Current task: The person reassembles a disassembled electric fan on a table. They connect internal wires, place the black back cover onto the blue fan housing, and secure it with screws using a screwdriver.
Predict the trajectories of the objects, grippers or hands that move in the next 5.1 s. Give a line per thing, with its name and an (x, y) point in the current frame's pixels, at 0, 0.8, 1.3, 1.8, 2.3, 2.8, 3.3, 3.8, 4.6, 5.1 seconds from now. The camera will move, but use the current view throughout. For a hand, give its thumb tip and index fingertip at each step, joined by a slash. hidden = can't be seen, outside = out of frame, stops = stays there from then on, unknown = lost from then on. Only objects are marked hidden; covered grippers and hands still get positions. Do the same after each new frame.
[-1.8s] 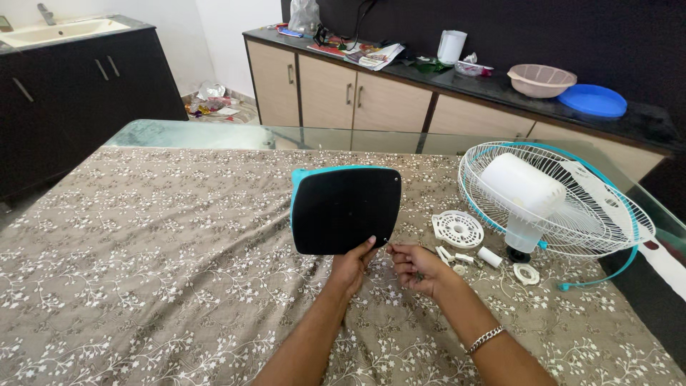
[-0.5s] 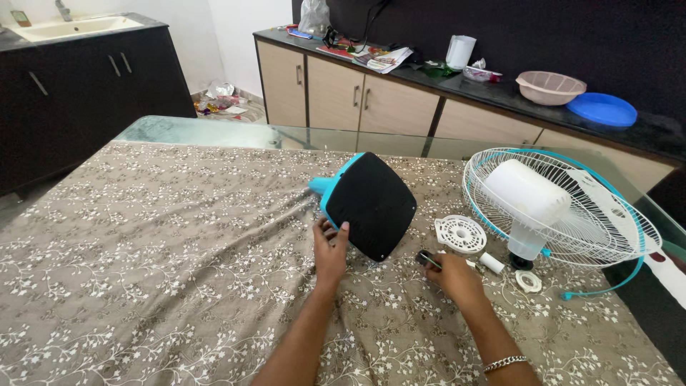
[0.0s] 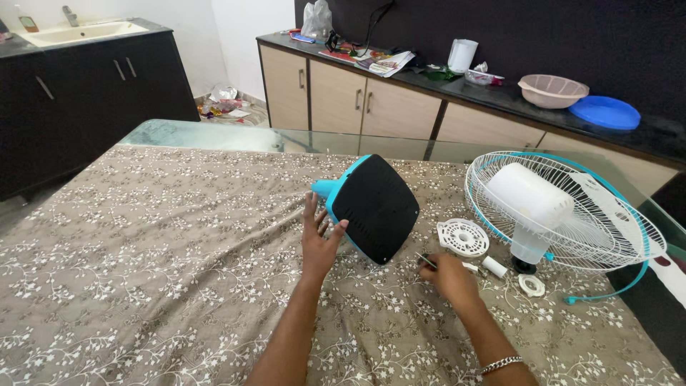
blue fan housing with black cover: (371, 208) (356, 216) (360, 220) (353, 201) (352, 198) (356, 199) stops
green-handled screwdriver: (428, 262) (399, 250) (376, 242) (358, 255) (357, 257) (355, 257) (352, 260) (350, 260) (349, 260) (373, 249)
left hand: (345, 222)/(307, 193) (305, 219)/(305, 208) (321, 226)/(315, 216) (308, 223)/(313, 215) (308, 225)/(310, 217) (312, 225)/(317, 214) (312, 225)/(313, 217) (313, 226)/(317, 216) (315, 226)/(318, 218) (327, 228)/(320, 216)
right hand: (422, 274)/(425, 269) (390, 260)/(388, 261) (361, 247)/(359, 246) (340, 261)/(342, 258) (342, 259)/(339, 257) (341, 258)/(342, 251) (340, 262)/(345, 249) (339, 262)/(343, 249) (339, 261)/(350, 259) (367, 251)/(377, 225)

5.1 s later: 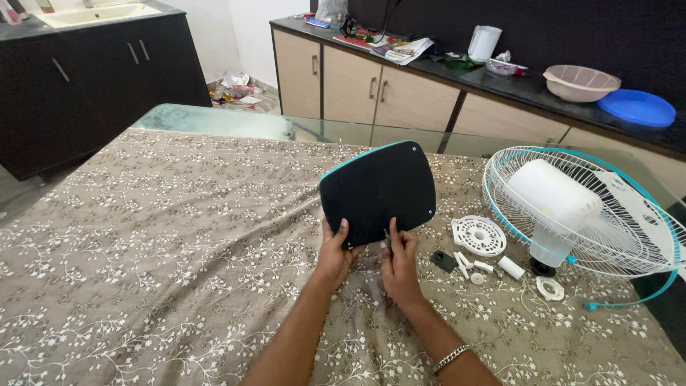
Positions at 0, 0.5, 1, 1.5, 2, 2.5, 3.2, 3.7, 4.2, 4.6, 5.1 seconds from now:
green-handled screwdriver: (389, 243) (387, 243) (382, 252) (381, 254) (370, 256) (367, 262) stops
right hand: (383, 245)/(394, 219) (380, 247)/(383, 237) (377, 256)/(378, 248) (371, 257)/(377, 250) (358, 258)/(369, 245) (358, 267)/(354, 260) (363, 262)/(361, 251) (361, 266)/(359, 256) (362, 265)/(361, 253) (358, 265)/(353, 256) (362, 265)/(361, 248)

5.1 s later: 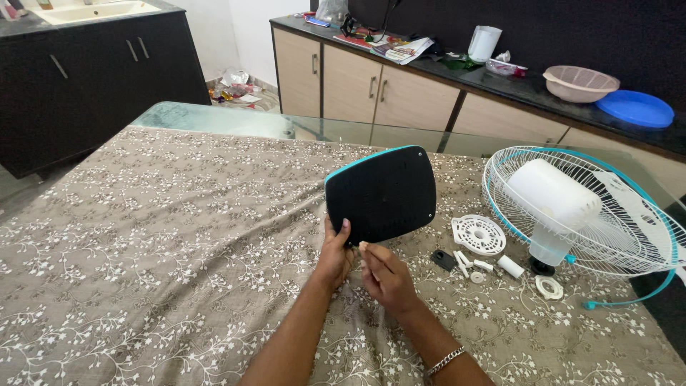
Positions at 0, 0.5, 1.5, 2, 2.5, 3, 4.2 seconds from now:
blue fan housing with black cover: (381, 194) (380, 194) (383, 197) (386, 201) (387, 210) (375, 215) (376, 214)
green-handled screwdriver: (363, 257) (362, 257) (364, 255) (362, 262) (388, 249) (459, 272) (399, 237)
small silver screw: (349, 244) (348, 243) (351, 244) (353, 248) (349, 252) (336, 256) (336, 256)
left hand: (344, 220)/(338, 205) (344, 218)/(340, 206) (346, 221)/(337, 209) (350, 221)/(343, 208) (351, 224)/(342, 211) (337, 219)/(326, 203) (333, 208)/(330, 190)
right hand: (362, 264)/(361, 247) (363, 264)/(358, 250) (364, 259)/(362, 243) (350, 269)/(352, 265) (374, 251)/(378, 248) (453, 287)/(454, 282) (383, 243)/(387, 238)

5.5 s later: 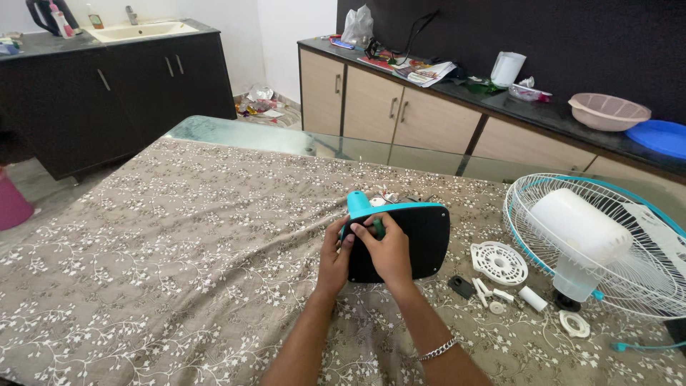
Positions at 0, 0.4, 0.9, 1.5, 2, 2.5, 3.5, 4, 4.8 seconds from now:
green-handled screwdriver: (376, 227) (382, 234) (396, 266) (385, 278) (387, 267) (383, 252) (379, 250) (373, 246) (370, 245)
left hand: (351, 236)/(347, 217) (360, 238)/(345, 217) (363, 229)/(358, 221) stops
right hand: (356, 226)/(366, 226) (363, 229)/(370, 233) (389, 260)/(379, 262) (394, 266)/(380, 278) (383, 271)/(382, 262) (375, 253)/(380, 242) (370, 252)/(374, 240) (373, 259)/(371, 246) (364, 258)/(363, 248)

